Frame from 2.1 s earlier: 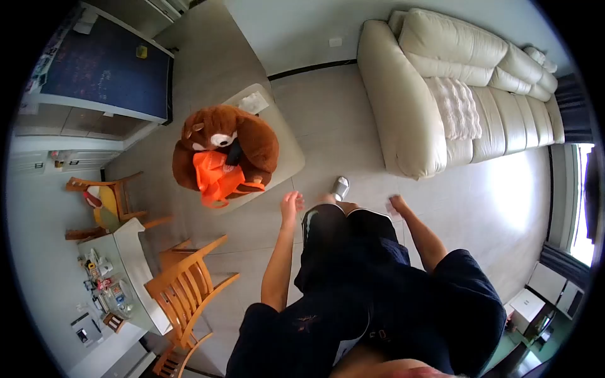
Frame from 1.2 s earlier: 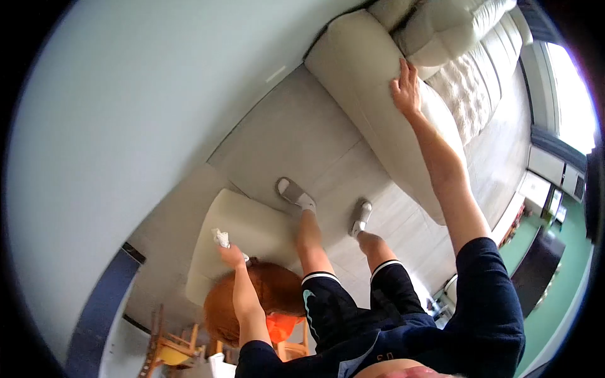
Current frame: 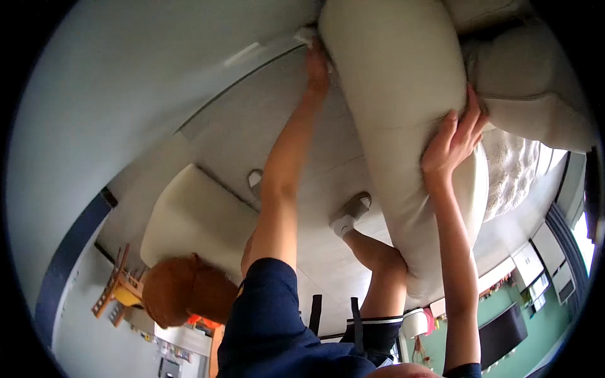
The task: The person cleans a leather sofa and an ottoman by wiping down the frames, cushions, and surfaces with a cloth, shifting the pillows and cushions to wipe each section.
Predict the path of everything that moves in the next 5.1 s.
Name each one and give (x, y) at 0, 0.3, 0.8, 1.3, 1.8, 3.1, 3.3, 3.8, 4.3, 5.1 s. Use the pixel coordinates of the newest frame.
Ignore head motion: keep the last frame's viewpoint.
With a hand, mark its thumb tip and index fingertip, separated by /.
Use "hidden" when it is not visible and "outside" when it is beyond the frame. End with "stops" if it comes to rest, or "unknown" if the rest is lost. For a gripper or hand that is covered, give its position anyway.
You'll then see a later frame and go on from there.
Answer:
white cleaning cloth: (308, 39) (333, 11) (323, 15) (335, 20) (336, 69) (359, 91) (336, 160) (329, 76) (392, 41) (404, 252)
left hand: (320, 41)/(328, 37) (327, 42)/(325, 30) (317, 49)/(301, 36) (311, 57)/(316, 53) (330, 76)/(332, 72) (339, 126)/(333, 111) (317, 170)/(316, 165) (316, 94)/(320, 91) (348, 115)/(328, 81) (393, 260)/(395, 255)
right hand: (453, 111)/(471, 86) (455, 106)/(463, 84) outside (447, 19)/(401, 13) (436, 17)/(400, 10) outside outside outside outside outside

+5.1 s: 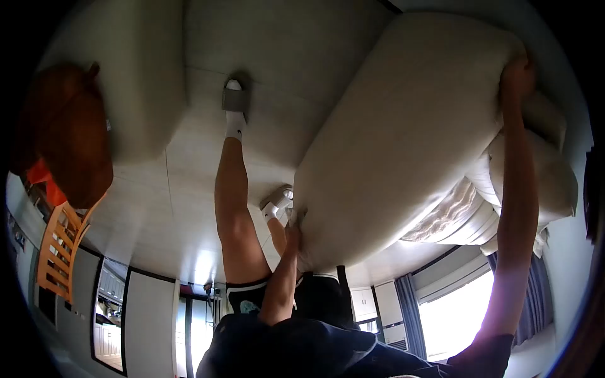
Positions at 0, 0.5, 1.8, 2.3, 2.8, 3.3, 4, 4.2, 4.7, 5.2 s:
white cleaning cloth: (296, 218) (426, 22) (383, 79) (388, 93) (530, 93) (503, 125) (379, 231) (350, 258) (367, 276) (459, 170)
fluffy white seat mat: (446, 213) (446, 213) (446, 213) (446, 213) (446, 213) (446, 213) (446, 213) (446, 213) (446, 213) (436, 227)
left hand: (296, 217)/(296, 214) (428, 32)/(429, 22) (390, 83)/(383, 81) (398, 118)/(380, 108) (520, 97)/(544, 87) (501, 143)/(520, 136) (368, 245)/(388, 232) (339, 269)/(356, 258) (377, 275)/(373, 262) (453, 181)/(457, 173)
right hand: (521, 55)/(523, 59) (524, 59)/(523, 65) (522, 59)/(526, 60) (518, 58)/(525, 61) (505, 117)/(517, 108) (435, 181)/(460, 168) (394, 240)/(401, 233) (385, 249)/(392, 240) (372, 236)/(371, 232) (411, 228)/(401, 217)

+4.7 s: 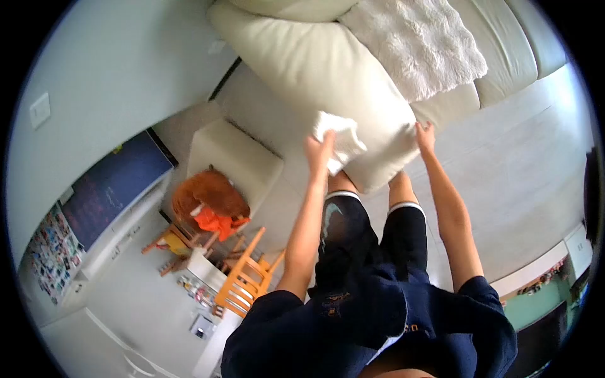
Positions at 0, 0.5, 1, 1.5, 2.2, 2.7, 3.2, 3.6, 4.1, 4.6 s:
white cleaning cloth: (338, 140) (313, 22) (386, 79) (352, 108) (396, 188) outside (368, 179) (341, 264) (259, 304) (242, 241)
fluffy white seat mat: (418, 45) (416, 46) (457, 74) (484, 64) (428, 49) stops
left hand: (331, 130)/(325, 127) (329, 25)/(330, 18) (396, 98)/(394, 94) (360, 107)/(365, 98) (391, 201)/(394, 192) (288, 26)/(299, 2) (365, 194)/(372, 187) (332, 283)/(335, 269) (258, 309)/(261, 304) (220, 282)/(223, 278)
right hand: (418, 119)/(430, 119) (424, 73)/(426, 78) (511, 72)/(514, 75) (526, 58)/(526, 54) (406, 217)/(405, 214) (365, 109)/(360, 103) (389, 194)/(391, 186) (347, 266)/(343, 246) (262, 306)/(253, 297) (240, 245)/(244, 239)

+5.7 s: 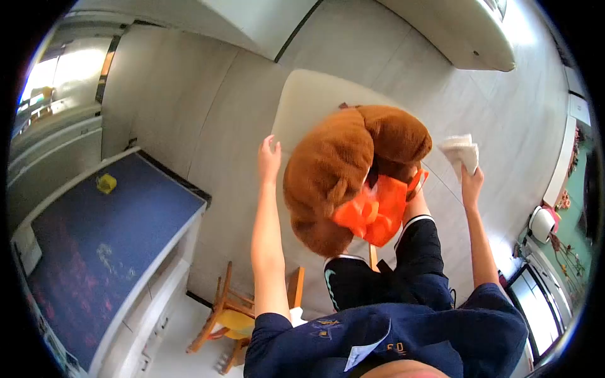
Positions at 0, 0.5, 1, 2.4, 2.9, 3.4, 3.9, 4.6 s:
white cleaning cloth: (460, 152) (326, 48) (346, 80) (386, 87) (393, 92) (432, 39) (436, 10) (444, 21)
cream leather ottoman: (317, 109) (317, 109) (317, 109) (317, 109) (317, 109) (348, 42) (326, 66) (351, 11)
left hand: (278, 142)/(273, 136) (303, 76)/(290, 67) (303, 74)/(289, 68) (305, 76)/(292, 67) (284, 102)/(273, 100) (294, 261)/(293, 261) (360, 263)/(358, 265) outside
right hand: (463, 163)/(465, 160) (333, 54)/(331, 52) (357, 86)/(351, 83) (394, 93)/(389, 92) (401, 100)/(397, 101) (436, 50)/(429, 43) (443, 20)/(440, 17) (445, 12)/(449, 9)

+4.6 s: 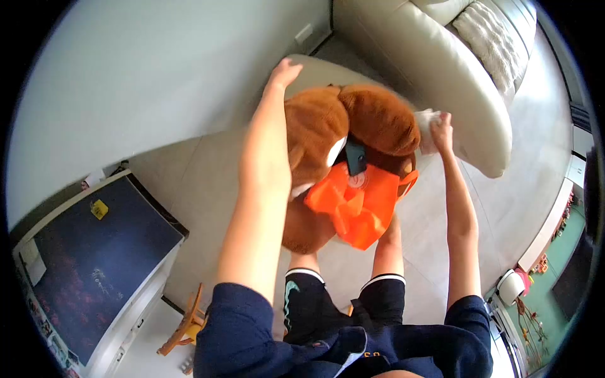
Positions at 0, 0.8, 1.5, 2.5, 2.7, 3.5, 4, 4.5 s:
white cleaning cloth: (427, 130) (410, 125) (417, 193) (513, 248) (567, 216) (540, 176) (323, 275) (259, 152)
cream leather ottoman: (340, 90) (337, 93) (313, 194) stops
brown plush bear cushion with orange bag: (340, 156) (340, 156) (340, 156) (398, 185) (489, 147) (483, 94) stops
left hand: (301, 66)/(289, 63) (309, 57)/(290, 63) (273, 172)/(241, 159) (320, 319)/(279, 283) (470, 293)/(457, 234) (431, 128)/(419, 128) (307, 267)/(315, 249) (279, 148)/(263, 139)
right hand: (432, 120)/(441, 114) (416, 114)/(415, 110) (423, 195)/(417, 194) (515, 202)/(520, 182) (579, 171)/(581, 153) (552, 154)/(554, 142) (315, 255)/(308, 245) (401, 159)/(413, 147)

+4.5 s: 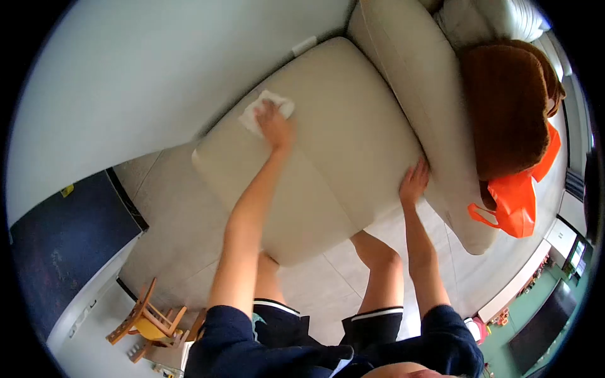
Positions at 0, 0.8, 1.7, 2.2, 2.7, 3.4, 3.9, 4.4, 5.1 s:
white cleaning cloth: (266, 112) (308, 151) (233, 143) (330, 273) (187, 148) (313, 281) (258, 205) (265, 229) (275, 259)
left hand: (288, 115)/(275, 99) (298, 164)/(305, 148) (236, 156)/(232, 139) (338, 271)/(342, 261) (205, 146)/(194, 139) (308, 276)/(304, 275) (277, 222)/(270, 203) unknown
right hand: (408, 166)/(422, 158) (404, 192)/(415, 184) (392, 178)/(399, 159) (399, 172)/(400, 158) (399, 166)/(401, 156) (397, 162)/(407, 159) (276, 117)/(276, 98) unknown

